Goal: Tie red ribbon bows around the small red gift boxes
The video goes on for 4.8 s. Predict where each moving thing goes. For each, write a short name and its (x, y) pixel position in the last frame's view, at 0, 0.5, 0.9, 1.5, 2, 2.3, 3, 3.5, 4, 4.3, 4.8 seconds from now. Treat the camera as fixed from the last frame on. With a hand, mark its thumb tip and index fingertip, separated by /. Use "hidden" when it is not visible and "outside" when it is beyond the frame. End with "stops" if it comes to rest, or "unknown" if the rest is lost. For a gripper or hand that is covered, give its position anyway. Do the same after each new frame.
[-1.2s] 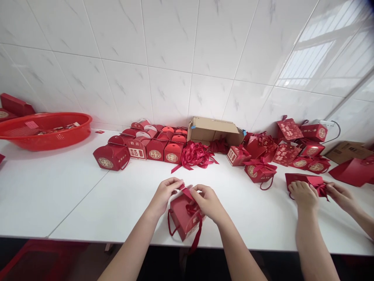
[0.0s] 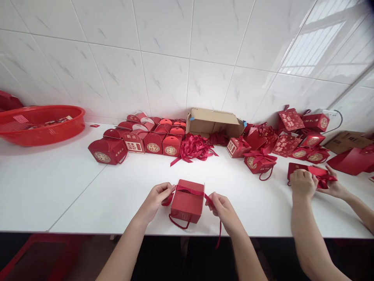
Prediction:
left hand: (176, 185)/(170, 196) (176, 185)/(162, 194) (180, 187)/(173, 197) (190, 190)/(177, 195) (178, 191)/(175, 193) (177, 193)/(176, 194) (175, 187)/(168, 197) (172, 194)/(169, 203) (170, 192)/(161, 185) (172, 210)/(175, 211) (160, 196)/(169, 191)
right hand: (211, 192)/(208, 206) (208, 185)/(216, 196) (204, 189)/(211, 200) (198, 190)/(202, 200) (204, 193)/(210, 201) (203, 192)/(208, 201) (204, 187)/(202, 201) (201, 182)/(201, 194) (210, 183)/(207, 190) (211, 197)/(208, 211) (218, 188)/(211, 187)

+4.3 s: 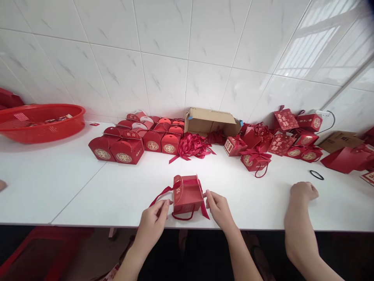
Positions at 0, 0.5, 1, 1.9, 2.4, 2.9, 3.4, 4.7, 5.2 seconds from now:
red satin ribbon: (184, 183) (187, 181) (190, 179) (191, 179) (191, 179) (192, 181) (193, 173) (190, 180) (189, 185)
left hand: (170, 203)/(173, 204) (159, 191)/(167, 187) (165, 183)/(168, 178) (138, 169)/(140, 171) (139, 165)/(140, 164) (177, 142)/(177, 139) (193, 147)/(188, 144) (142, 176)/(140, 175) (165, 185)/(164, 182)
right hand: (206, 191)/(204, 204) (214, 183)/(207, 183) (220, 178)/(218, 175) (234, 177)/(234, 176) (245, 167)/(242, 165) (220, 143)/(214, 141) (203, 141)/(201, 140) (238, 183)/(235, 183) (221, 180)/(218, 174)

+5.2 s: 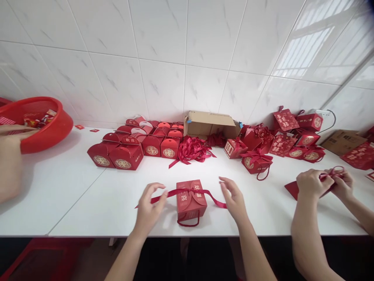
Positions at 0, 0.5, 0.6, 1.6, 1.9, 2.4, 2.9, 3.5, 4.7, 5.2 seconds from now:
red satin ribbon: (190, 191) (190, 193) (190, 194) (190, 194) (191, 195) (201, 191) (199, 187) (195, 188) (193, 186) (192, 189)
left hand: (165, 192)/(164, 189) (186, 197)/(187, 193) (186, 197)/(187, 194) (186, 198)/(169, 203) (186, 199)/(174, 202) (202, 195)/(197, 184) (194, 183)/(192, 176) (184, 191)/(181, 193) (187, 186)/(188, 188) (192, 193)/(190, 188)
right hand: (222, 186)/(219, 179) (196, 198)/(191, 190) (196, 198)/(191, 190) (203, 190)/(212, 199) (204, 191)/(212, 201) (212, 187)/(207, 191) (204, 191)/(200, 183) (198, 189)/(194, 191) (195, 187)/(193, 190) (195, 188)/(193, 186)

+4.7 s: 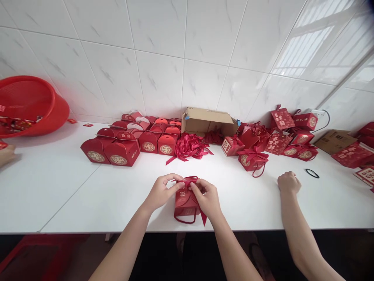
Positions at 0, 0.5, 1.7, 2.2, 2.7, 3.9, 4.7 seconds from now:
red satin ribbon: (190, 183) (188, 186) (189, 184) (190, 190) (189, 192) (190, 195) (187, 196)
left hand: (184, 183)/(184, 184) (188, 189)/(187, 184) (188, 189)/(189, 189) (185, 189)/(188, 193) (187, 189)/(191, 192) (188, 193)/(188, 196) (180, 190)/(185, 194)
right hand: (192, 184)/(190, 187) (192, 185)/(190, 183) (193, 186)/(188, 191) (202, 193)/(202, 182) (195, 188)/(190, 188) (197, 196)/(184, 202) (198, 196)/(186, 201)

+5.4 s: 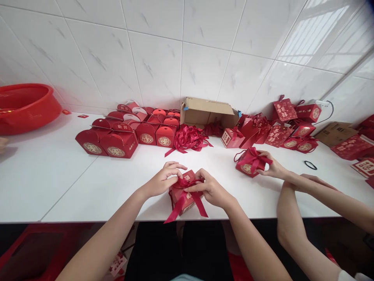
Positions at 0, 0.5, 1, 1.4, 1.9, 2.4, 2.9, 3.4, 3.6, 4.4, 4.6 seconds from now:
red gift box with cord handle: (185, 193) (186, 192) (187, 193) (186, 193) (187, 193) (188, 193) (187, 194) (187, 197) (186, 190) (228, 151) (228, 151)
red satin ribbon: (185, 186) (189, 186) (190, 186) (190, 185) (188, 186) (188, 186) (188, 187) (186, 190) (186, 182) (230, 142) (230, 142)
left hand: (177, 178)/(181, 184) (191, 180)/(189, 182) (192, 185)/(190, 182) (191, 182)/(188, 182) (191, 184)/(186, 185) (192, 183)/(188, 184) (191, 185)/(183, 188) (167, 168)/(176, 169) (153, 171)/(161, 167) (119, 143)/(87, 130) (121, 146)/(97, 137)
right hand: (198, 186)/(184, 192) (198, 183)/(197, 183) (201, 179)/(204, 178) (199, 180)/(200, 181) (200, 173)/(204, 179) (200, 174)/(204, 179) (201, 174)/(203, 180) (194, 219)/(198, 174) (188, 200)/(200, 167) (194, 190)/(201, 173) (194, 189)/(200, 174)

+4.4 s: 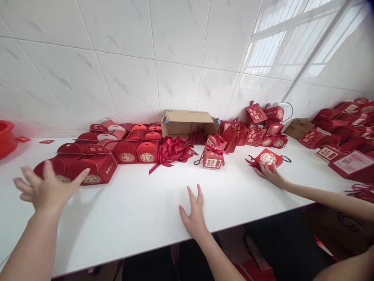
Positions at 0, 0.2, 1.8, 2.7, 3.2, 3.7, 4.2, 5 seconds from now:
small red gift box with gold emblem: (96, 167) (96, 167) (145, 220) (160, 220) (162, 218) (154, 227) (159, 220) (160, 225)
red satin ribbon: hidden hidden (235, 170) (196, 215) (195, 215) (181, 226) (209, 216) (177, 223)
left hand: (93, 170)/(51, 161) (96, 172)/(65, 168) (146, 225)/(143, 209) (160, 211)/(165, 203) (161, 209)/(165, 207) (155, 201)/(158, 193) (147, 219)/(144, 212) (141, 220)/(134, 214)
right hand: (184, 207)/(189, 188) (184, 207)/(189, 189) (256, 140)/(243, 149) (174, 203)/(172, 207) (172, 204)/(168, 210) (166, 195)/(166, 199) (222, 192)/(217, 197) (153, 204)/(152, 213)

